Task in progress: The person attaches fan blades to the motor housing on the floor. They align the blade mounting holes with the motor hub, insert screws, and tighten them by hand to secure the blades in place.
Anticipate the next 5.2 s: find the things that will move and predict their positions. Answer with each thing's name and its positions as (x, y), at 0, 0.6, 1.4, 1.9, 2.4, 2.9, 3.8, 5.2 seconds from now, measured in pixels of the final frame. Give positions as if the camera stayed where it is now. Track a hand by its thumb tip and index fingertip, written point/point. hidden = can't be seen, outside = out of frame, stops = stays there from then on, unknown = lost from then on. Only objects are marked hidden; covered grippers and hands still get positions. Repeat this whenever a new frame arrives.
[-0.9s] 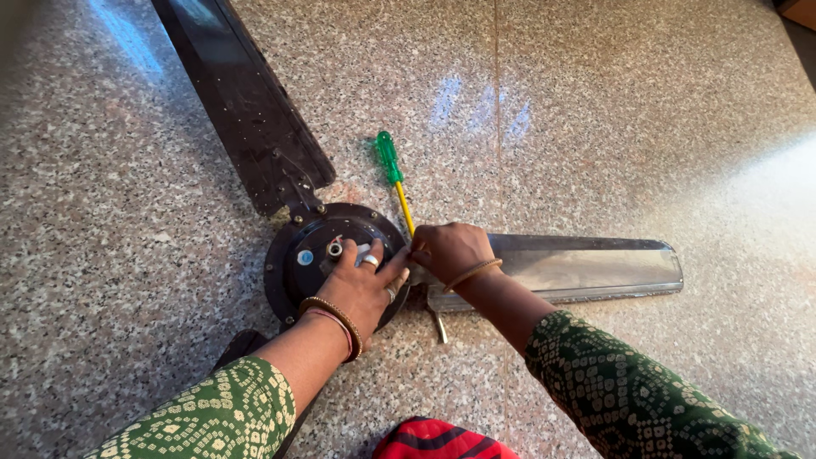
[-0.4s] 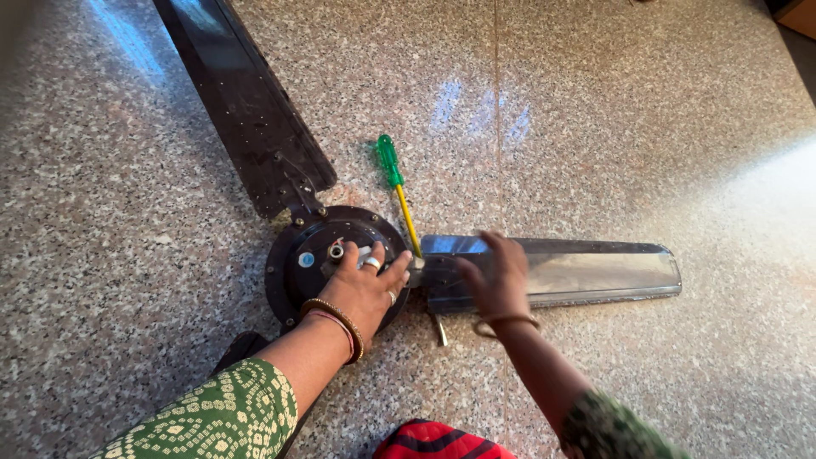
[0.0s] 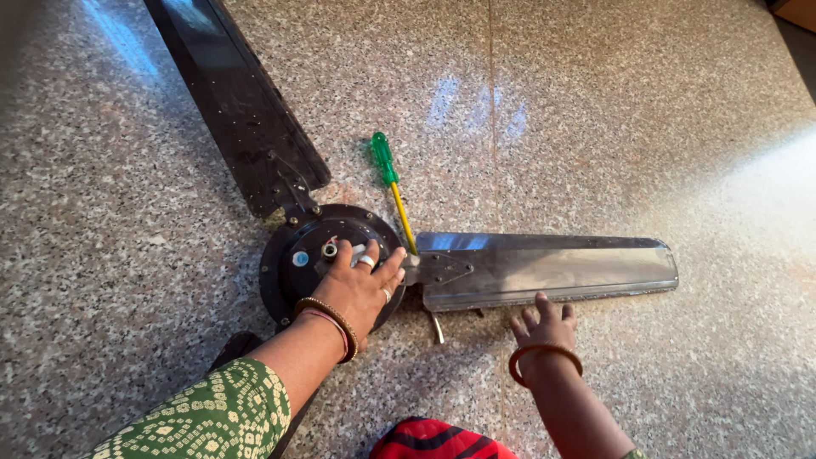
dark brown fan blade: (546, 270) (550, 260) (591, 250) (588, 251) (592, 246) (592, 245) (589, 243) (586, 243)
left hand: (357, 341)/(399, 271) (359, 341)/(398, 269) (357, 343)/(394, 267) (355, 345)/(395, 267) (355, 345)/(396, 267) (384, 282)/(394, 247) (384, 237)/(389, 246) (391, 245)/(391, 251)
right hand: (541, 297)/(561, 302) (538, 279)/(544, 283) (546, 274)/(561, 271) (545, 274)/(562, 269) (547, 269)/(562, 267) (547, 269)/(561, 269) (544, 267)/(556, 262) (543, 268)/(555, 264)

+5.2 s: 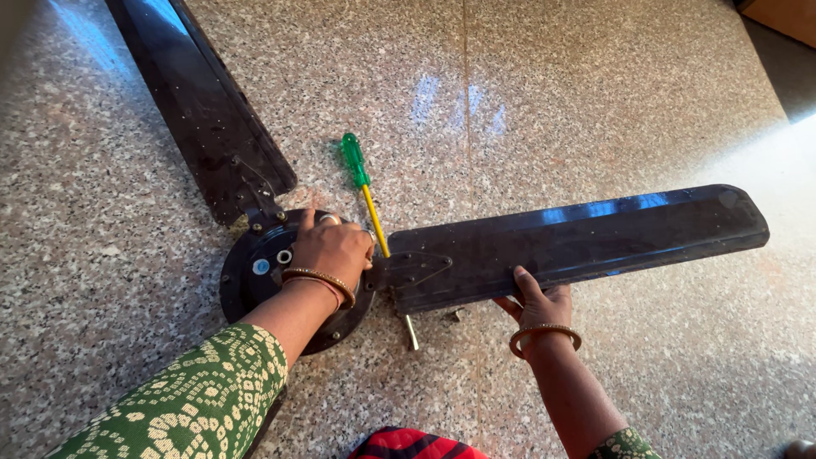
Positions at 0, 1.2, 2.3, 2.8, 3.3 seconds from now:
dark brown fan blade: (564, 245) (563, 246) (559, 259) stops
left hand: (365, 250)/(366, 256) (371, 266)/(372, 261) (367, 265)/(368, 269) stops
right hand: (521, 270)/(533, 267) (521, 272)/(533, 269) (521, 282)/(533, 279) (520, 285)/(534, 281) (519, 288)/(533, 289)

